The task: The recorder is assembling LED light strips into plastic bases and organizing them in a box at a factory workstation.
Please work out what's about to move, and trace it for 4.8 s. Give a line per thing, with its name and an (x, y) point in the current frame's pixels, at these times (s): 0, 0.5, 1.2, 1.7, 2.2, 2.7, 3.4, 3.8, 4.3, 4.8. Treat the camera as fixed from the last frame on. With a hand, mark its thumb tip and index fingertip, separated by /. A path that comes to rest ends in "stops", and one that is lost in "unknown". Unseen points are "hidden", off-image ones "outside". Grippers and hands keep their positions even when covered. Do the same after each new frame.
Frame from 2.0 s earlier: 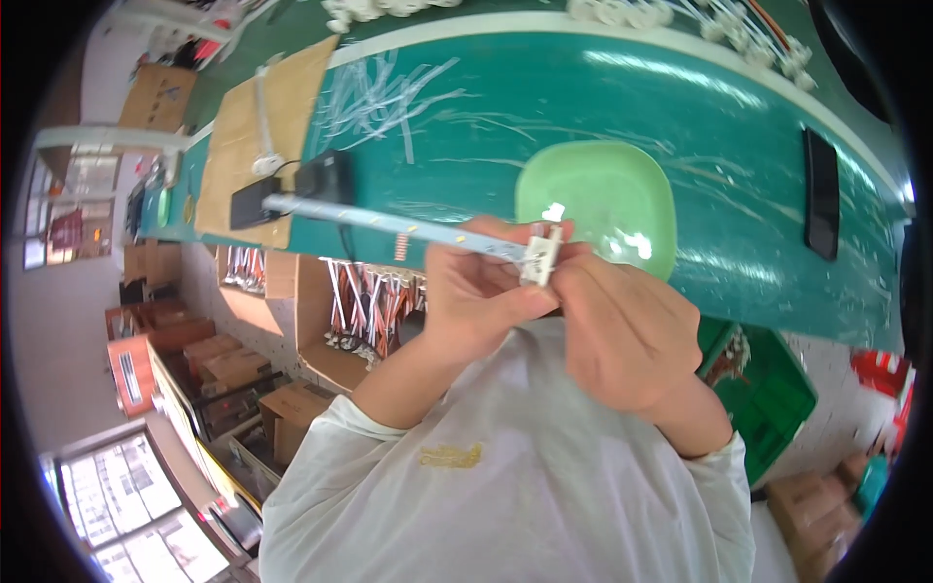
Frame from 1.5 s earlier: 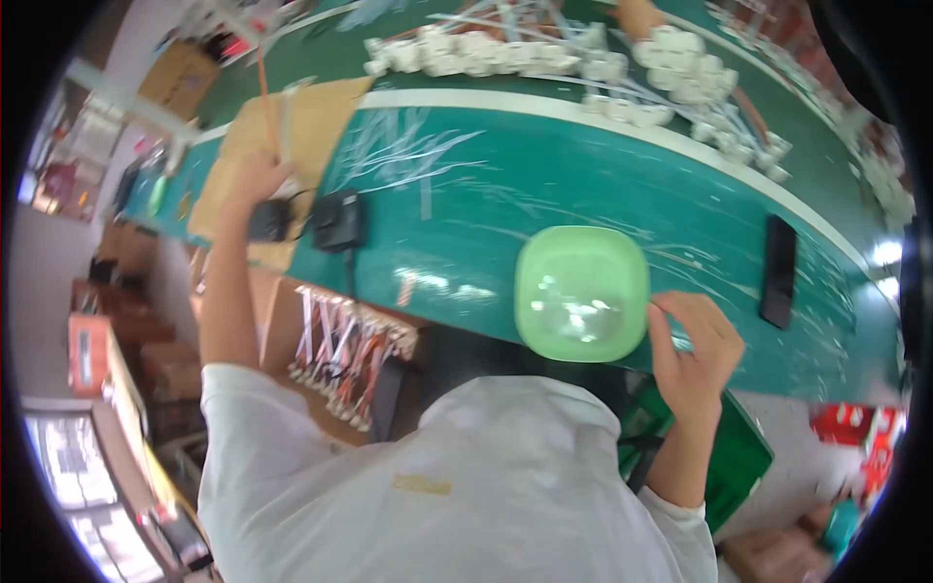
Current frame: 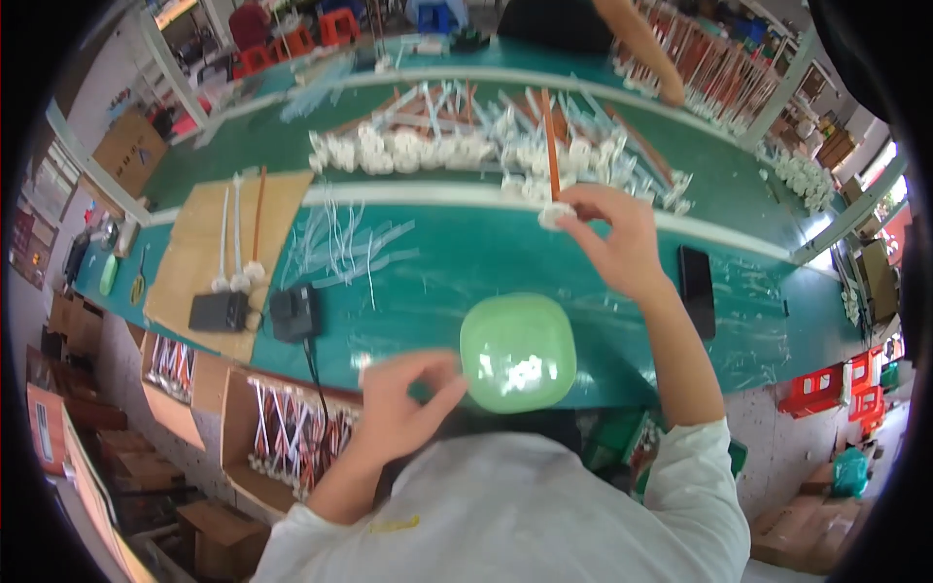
LED strip with white round base: (553, 157) (490, 304) (473, 309) (433, 305) (438, 296) (444, 293) (453, 289) (466, 288) (443, 281) (460, 290)
left hand: (460, 381)/(460, 362) (490, 389)/(510, 348) (468, 395)/(504, 355) (465, 387)/(477, 347) (462, 370)/(466, 325) (466, 365)/(468, 324) (483, 363)/(476, 315) (467, 320)/(489, 285) (424, 303)/(466, 277) (456, 323)/(479, 281)
right hand: (569, 222)/(571, 201) (527, 380)/(531, 366) (511, 388)/(513, 380) (532, 371)/(528, 350) (529, 366)/(524, 352) (529, 361)/(525, 355) (528, 355)/(525, 349) (520, 357)/(515, 353) (520, 358)/(516, 345) (537, 351)/(540, 348)

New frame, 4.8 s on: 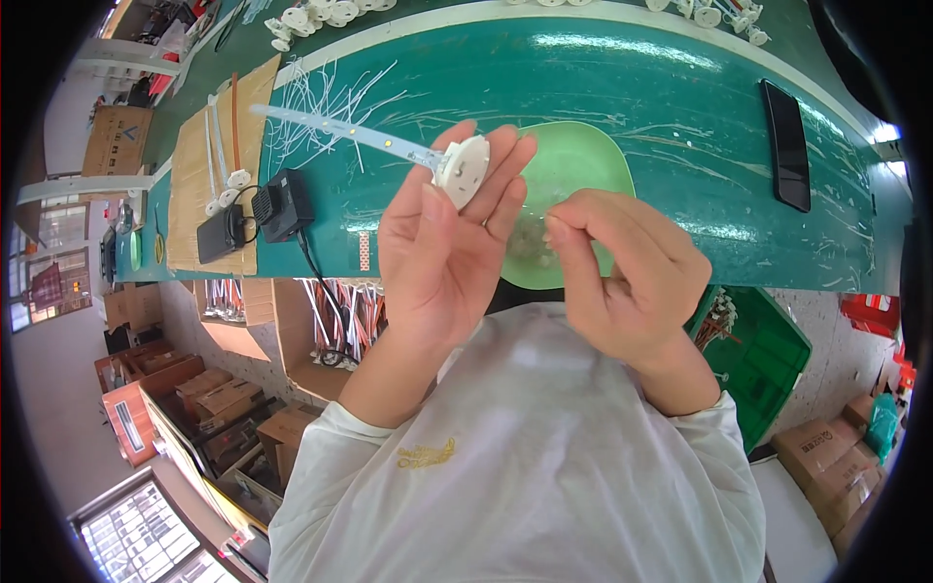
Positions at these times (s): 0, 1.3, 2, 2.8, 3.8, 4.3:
LED strip with white round base: (372, 138) (356, 166) (377, 137) (209, 154) (219, 149) (219, 149)
LED strip with white round base: hidden hidden hidden hidden outside (471, 115)
left hand: (422, 188)/(459, 118) (456, 243)/(477, 158) (398, 243)/(460, 164) (235, 179)/(215, 185) (431, 235)/(396, 167) (447, 282)/(504, 230)
right hand: (566, 213)/(568, 210) (501, 229)/(497, 219) (530, 210)/(526, 156) (650, 45)/(655, 37) outside (478, 116)/(488, 82)

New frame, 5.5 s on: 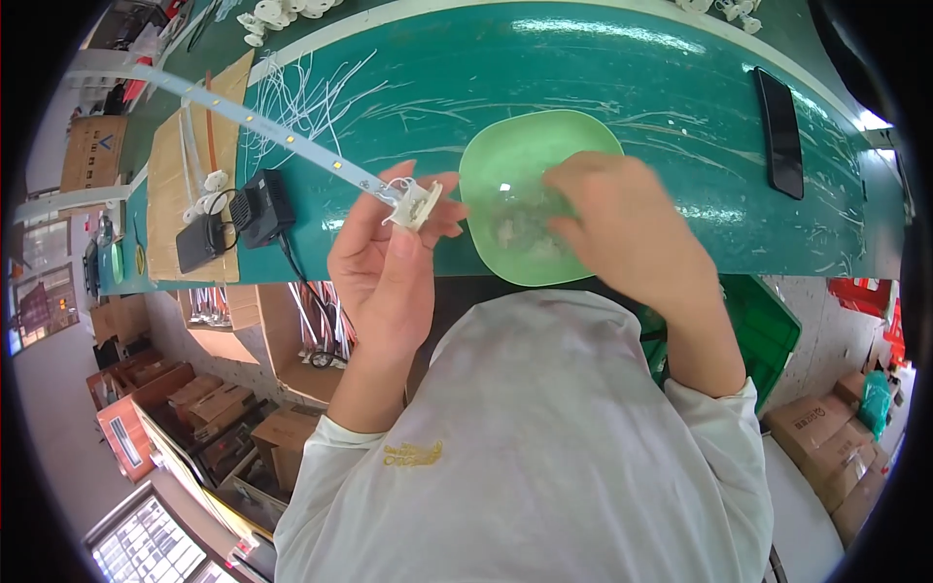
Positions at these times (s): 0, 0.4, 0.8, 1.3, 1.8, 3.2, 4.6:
LED strip with white round base: (292, 141) (296, 144) (318, 123) (347, 110) (327, 221) (342, 249) (180, 151)
small clear plastic tab: hidden (549, 192) (480, 236) (489, 260) (498, 286) (523, 273) hidden
left hand: (409, 241)/(411, 162) (408, 243)/(401, 170) (406, 238)/(415, 138) (380, 266)/(445, 141) (404, 275)/(427, 168) (508, 318)/(511, 198) (352, 234)/(338, 209)
right hand: (578, 197)/(574, 178) (574, 204)/(571, 188) (513, 242)/(509, 231) (479, 280)/(471, 261) (523, 278)/(526, 275) (558, 263)/(552, 258) outside

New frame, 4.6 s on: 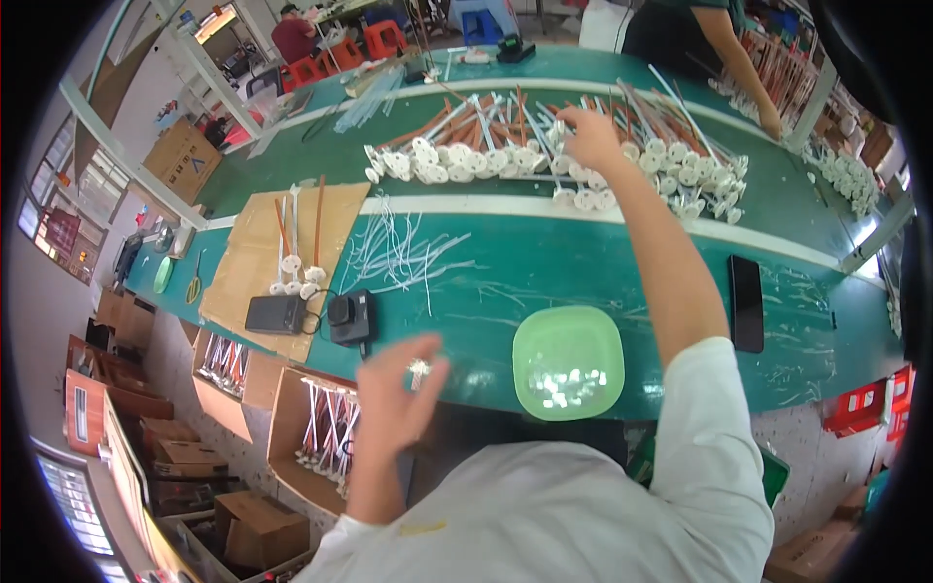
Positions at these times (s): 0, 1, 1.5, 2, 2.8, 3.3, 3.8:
LED strip with white round base: (555, 122) (573, 298) (533, 312) (536, 318) (529, 332) stops
left hand: (438, 361)/(432, 342) (559, 390)/(587, 362) (541, 409)/(561, 376) (534, 411)/(556, 382) (534, 413)/(547, 393) (528, 411)/(541, 397) (530, 404)/(541, 396)
right hand: (565, 141)/(558, 122) (590, 390)/(602, 370) (582, 402)/(585, 385) (572, 410)/(570, 395) (568, 413)/(566, 404) stops

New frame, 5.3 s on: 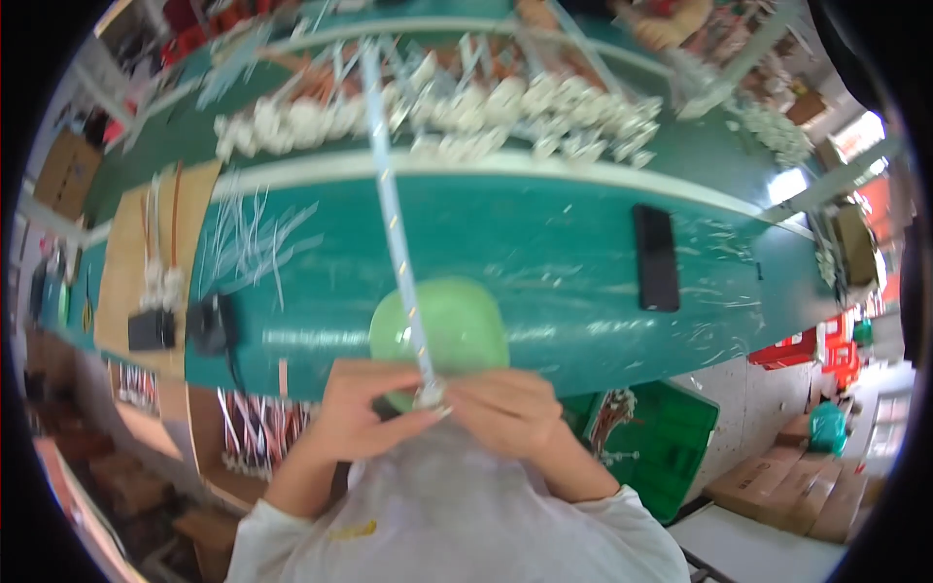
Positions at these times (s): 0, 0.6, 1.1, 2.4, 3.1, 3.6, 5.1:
LED strip with white round base: (397, 240) (734, 345) (784, 340) (729, 77) (626, 7) outside outside
LED strip with white round base: hidden hidden hidden hidden (541, 117) (509, 90) (433, 114)
left hand: (434, 416)/(440, 386) (485, 406)/(498, 397) (570, 265)/(574, 264) (475, 194)/(468, 193) (475, 197)/(467, 196) (473, 188)/(467, 191) (457, 192)/(476, 169)
right hand: (470, 406)/(463, 401) (522, 390)/(517, 387) (639, 293)/(638, 292) (735, 103)/(753, 101) (543, 135)/(546, 125) (514, 144)/(514, 124) (475, 203)/(464, 187)

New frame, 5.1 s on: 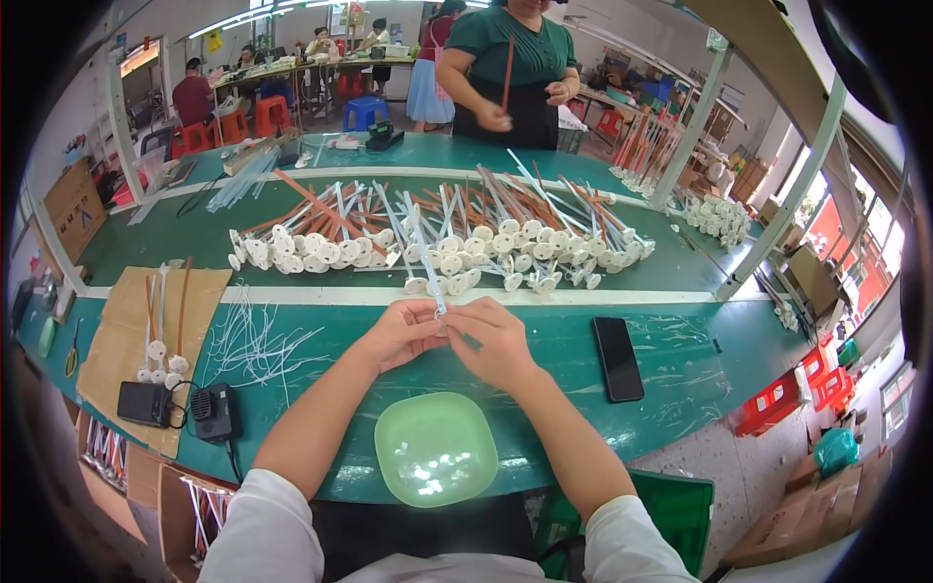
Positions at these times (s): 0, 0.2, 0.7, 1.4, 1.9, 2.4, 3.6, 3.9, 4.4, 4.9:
LED strip with white round base: (426, 259) (422, 256) (430, 265) (355, 214) (340, 265) (339, 273) (358, 297) (361, 302) (319, 289) (356, 317)
left hand: (443, 324)/(457, 306) (444, 324)/(458, 309) (447, 319)/(459, 303) (422, 300)/(421, 273) (422, 340)/(416, 314) (421, 343)/(416, 319) (420, 342)/(418, 313) (428, 352)/(425, 319) (436, 352)/(425, 314) (425, 361)/(414, 322)
right hand: (459, 332)/(452, 317) (460, 331)/(451, 317) (464, 323)/(462, 312) (440, 386)/(435, 371) (443, 402)/(436, 396) (438, 398)/(436, 392) (441, 370)/(435, 362) (427, 387)/(419, 376) (440, 374)/(436, 370) (449, 371)/(449, 358)

